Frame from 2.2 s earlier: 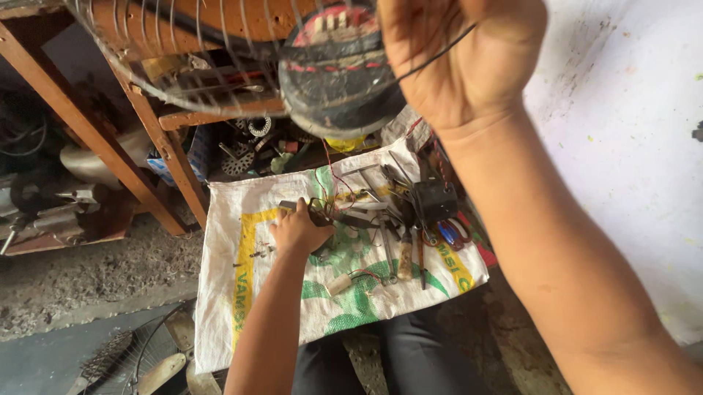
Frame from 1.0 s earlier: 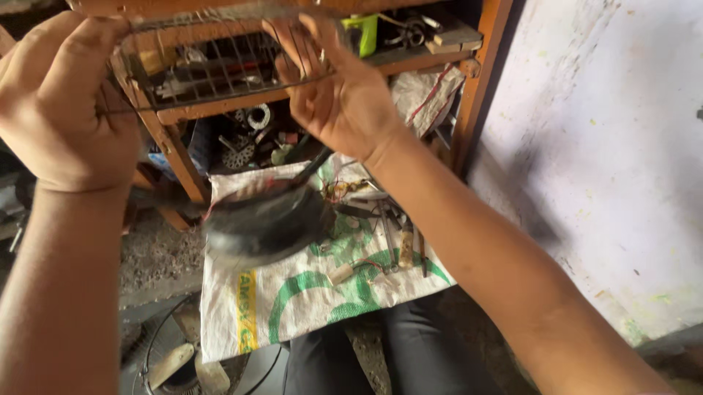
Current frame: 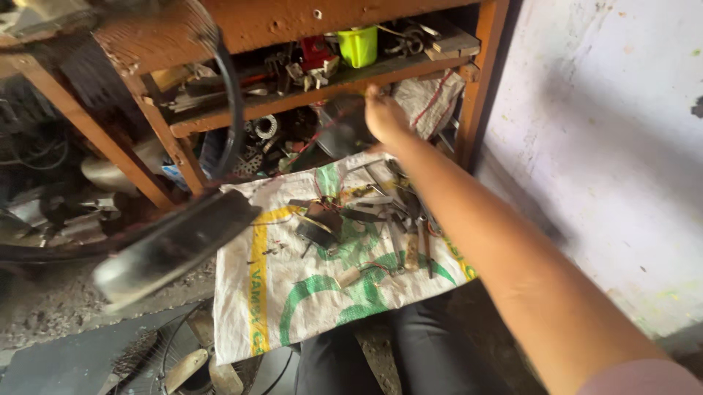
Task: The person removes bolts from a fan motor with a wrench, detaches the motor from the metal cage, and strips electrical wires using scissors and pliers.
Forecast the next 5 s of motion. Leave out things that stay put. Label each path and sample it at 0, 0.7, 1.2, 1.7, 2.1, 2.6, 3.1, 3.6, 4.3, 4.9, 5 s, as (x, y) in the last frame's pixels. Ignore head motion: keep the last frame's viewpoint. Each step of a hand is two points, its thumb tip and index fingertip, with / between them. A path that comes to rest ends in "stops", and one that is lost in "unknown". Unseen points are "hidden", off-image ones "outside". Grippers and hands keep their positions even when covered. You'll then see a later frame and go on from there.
wire fan cage with black stand: (121, 148) hidden hidden (114, 277) (128, 300) (160, 307) stops
dark fan motor with wires: (320, 225) (320, 225) (320, 225) (320, 225) (320, 225) (333, 218) (337, 217) stops
black plastic motor cover: (344, 126) hidden hidden (206, 281) (212, 272) (220, 261) stops
right hand: (375, 89)/(369, 108) (307, 185)/(300, 170) (372, 236)/(363, 220) (374, 240)/(365, 225) (336, 241)/(335, 194) (331, 239)/(337, 205) (355, 227)/(363, 204) (355, 224)/(355, 220) (358, 224)/(360, 224) (359, 220)/(363, 218) (359, 220)/(363, 217)

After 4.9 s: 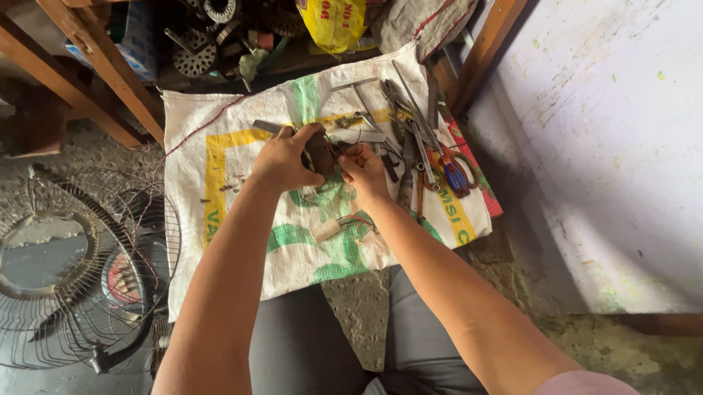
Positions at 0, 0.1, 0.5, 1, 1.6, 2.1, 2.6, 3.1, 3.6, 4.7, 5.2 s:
steel scissors: (387, 206) (387, 206) (387, 206) (387, 206) (387, 206) (387, 206) (387, 206) (387, 206) hidden hidden (390, 126)
left hand: (318, 185)/(318, 127) (319, 185)/(319, 126) (338, 173)/(316, 128) (330, 170)/(331, 130) (320, 169)/(303, 128) (319, 166)/(301, 127) (321, 167)/(302, 128) (339, 163)/(317, 125) (328, 161)/(309, 127) stops
right hand: (342, 159)/(347, 156) (342, 159)/(347, 155) (345, 156)/(349, 153) (353, 157)/(352, 147) (337, 166)/(339, 158) (332, 157)/(334, 160) (330, 166)/(330, 162) (368, 172)/(376, 159) (383, 132)/(385, 126) (378, 125)/(379, 117) (362, 142)/(374, 150)

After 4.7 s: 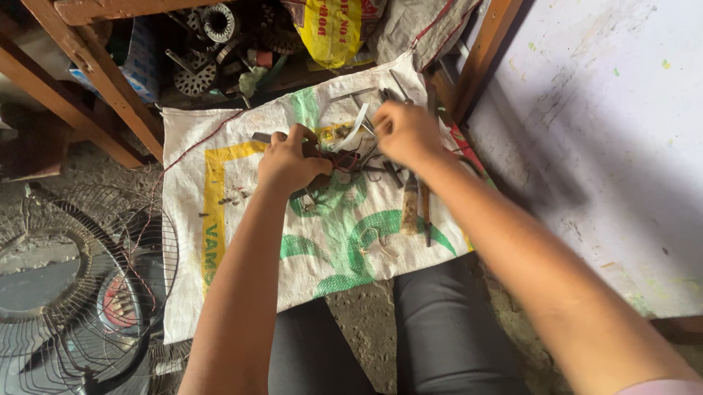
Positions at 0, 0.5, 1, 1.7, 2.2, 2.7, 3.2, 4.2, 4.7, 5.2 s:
left hand: (330, 170)/(309, 138) (328, 170)/(309, 137) (333, 170)/(306, 138) (313, 165)/(301, 137) (330, 175)/(310, 137) (335, 173)/(314, 138) stops
right hand: (376, 133)/(377, 124) (362, 151)/(374, 158) (343, 170)/(345, 169) (326, 177)/(329, 174) (334, 173)/(337, 173) (337, 171)/(337, 168) (336, 164)/(336, 168) (340, 171)/(350, 153) (338, 169)/(341, 167) (343, 168)/(347, 162)

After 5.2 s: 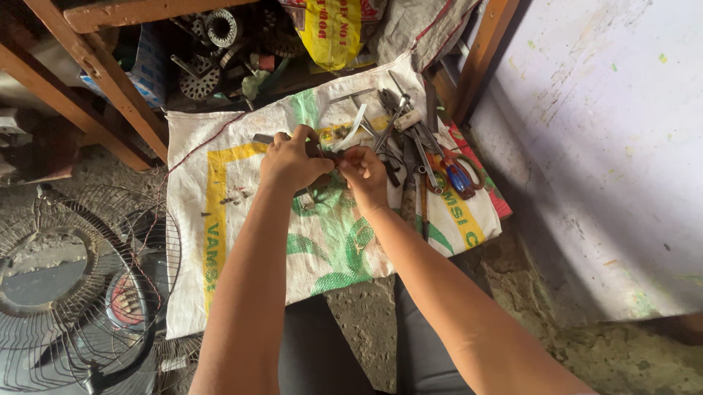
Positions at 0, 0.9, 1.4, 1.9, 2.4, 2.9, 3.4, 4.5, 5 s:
right hand: (340, 167)/(343, 161) (332, 169)/(334, 165) (335, 167)/(344, 162) (330, 168)/(331, 171) (333, 168)/(335, 166) (334, 167)/(334, 164) (334, 167)/(334, 164) (333, 171)/(334, 176) (334, 174)/(333, 170)

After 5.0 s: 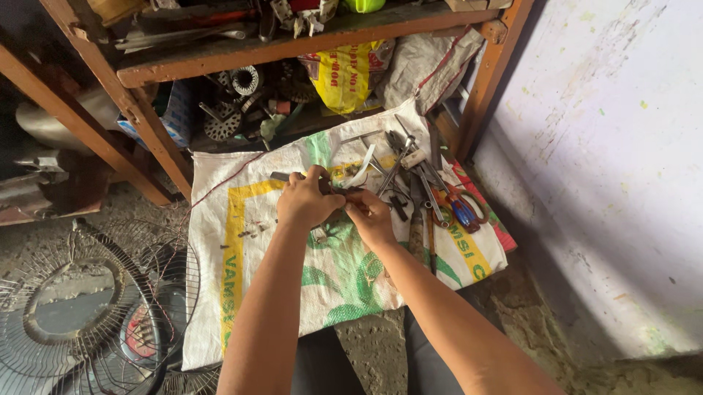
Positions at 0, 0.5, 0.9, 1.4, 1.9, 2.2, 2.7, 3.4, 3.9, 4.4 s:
left hand: (342, 203)/(323, 175) (339, 203)/(320, 175) (336, 202)/(317, 173) (337, 207)/(317, 174) (335, 224)/(324, 174) stops

